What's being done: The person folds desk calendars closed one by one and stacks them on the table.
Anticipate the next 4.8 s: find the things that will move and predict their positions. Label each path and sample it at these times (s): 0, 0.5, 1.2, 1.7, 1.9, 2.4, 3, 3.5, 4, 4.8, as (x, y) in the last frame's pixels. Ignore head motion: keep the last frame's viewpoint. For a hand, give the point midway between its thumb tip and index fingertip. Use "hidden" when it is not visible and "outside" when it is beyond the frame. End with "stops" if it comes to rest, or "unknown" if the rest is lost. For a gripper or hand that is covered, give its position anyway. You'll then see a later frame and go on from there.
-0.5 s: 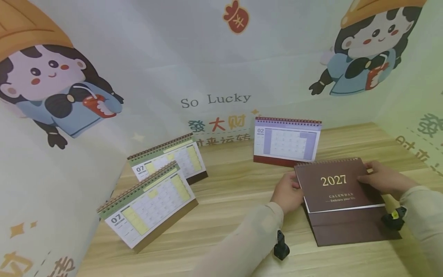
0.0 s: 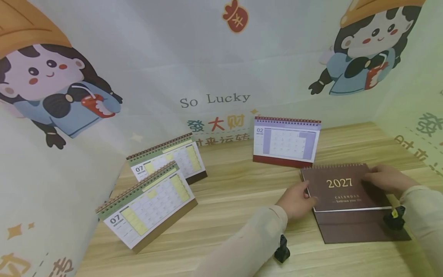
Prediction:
left hand: (301, 185) (285, 181) (245, 130) (251, 132) (252, 132) (252, 133) (254, 137) (254, 140) (256, 143) (256, 145)

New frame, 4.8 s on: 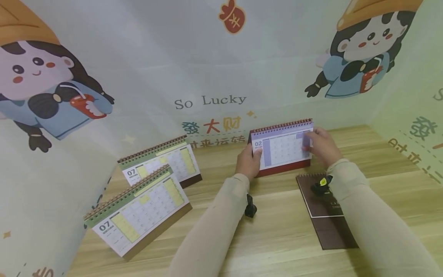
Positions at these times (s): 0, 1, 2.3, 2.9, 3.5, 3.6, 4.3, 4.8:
left hand: (252, 148) (253, 153) (255, 156) (256, 157) (257, 158) (257, 158) (258, 160) (247, 159)
right hand: (293, 131) (287, 129) (285, 128) stops

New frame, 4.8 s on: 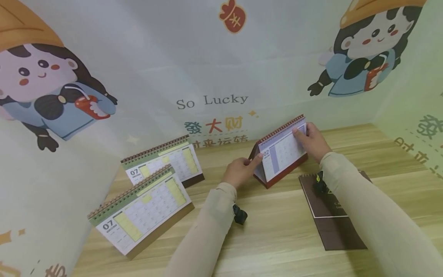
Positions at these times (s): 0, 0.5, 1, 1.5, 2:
left hand: (249, 158) (250, 142) (259, 138) stops

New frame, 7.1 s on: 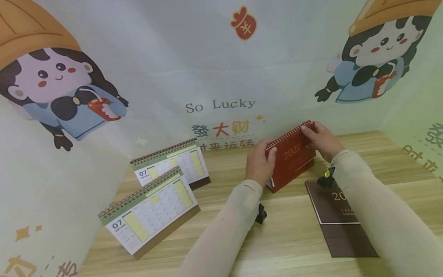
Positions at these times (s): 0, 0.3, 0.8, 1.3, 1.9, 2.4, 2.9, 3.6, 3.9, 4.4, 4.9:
red 2027 desk calendar with purple pages: (291, 156) (291, 156) (291, 156) (291, 156) (291, 156) (290, 156) (290, 140) (282, 144) (268, 147) (256, 158) (254, 173)
left hand: (266, 144) (266, 144) (266, 144) (266, 145) (266, 148) (265, 150) (261, 137) (251, 132) (233, 126) (227, 143) (223, 172)
right hand: (292, 125) (292, 127) (291, 127) (293, 129) (292, 129) (290, 133) (293, 121) (288, 124) (275, 136) (267, 142) (269, 152)

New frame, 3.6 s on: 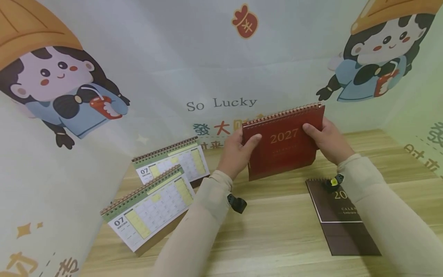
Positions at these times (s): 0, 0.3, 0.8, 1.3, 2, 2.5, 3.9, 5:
red 2027 desk calendar with purple pages: (283, 142) (269, 146) (257, 156) (254, 171) (253, 199) (253, 204) (255, 210) (255, 209)
left hand: (252, 130) (234, 125) (228, 142) (224, 170) (220, 189) (220, 196) (236, 195) unknown
right hand: (289, 123) (276, 135) (268, 141) (270, 150) (267, 175) (265, 180) (252, 185) unknown

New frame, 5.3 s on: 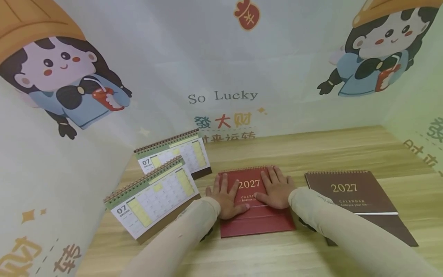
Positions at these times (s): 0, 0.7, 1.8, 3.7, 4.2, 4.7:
red 2027 desk calendar with purple pages: (254, 202) (254, 202) (256, 195) (349, 200) (355, 206) (355, 207)
right hand: (251, 178) (264, 171) (269, 174) unknown

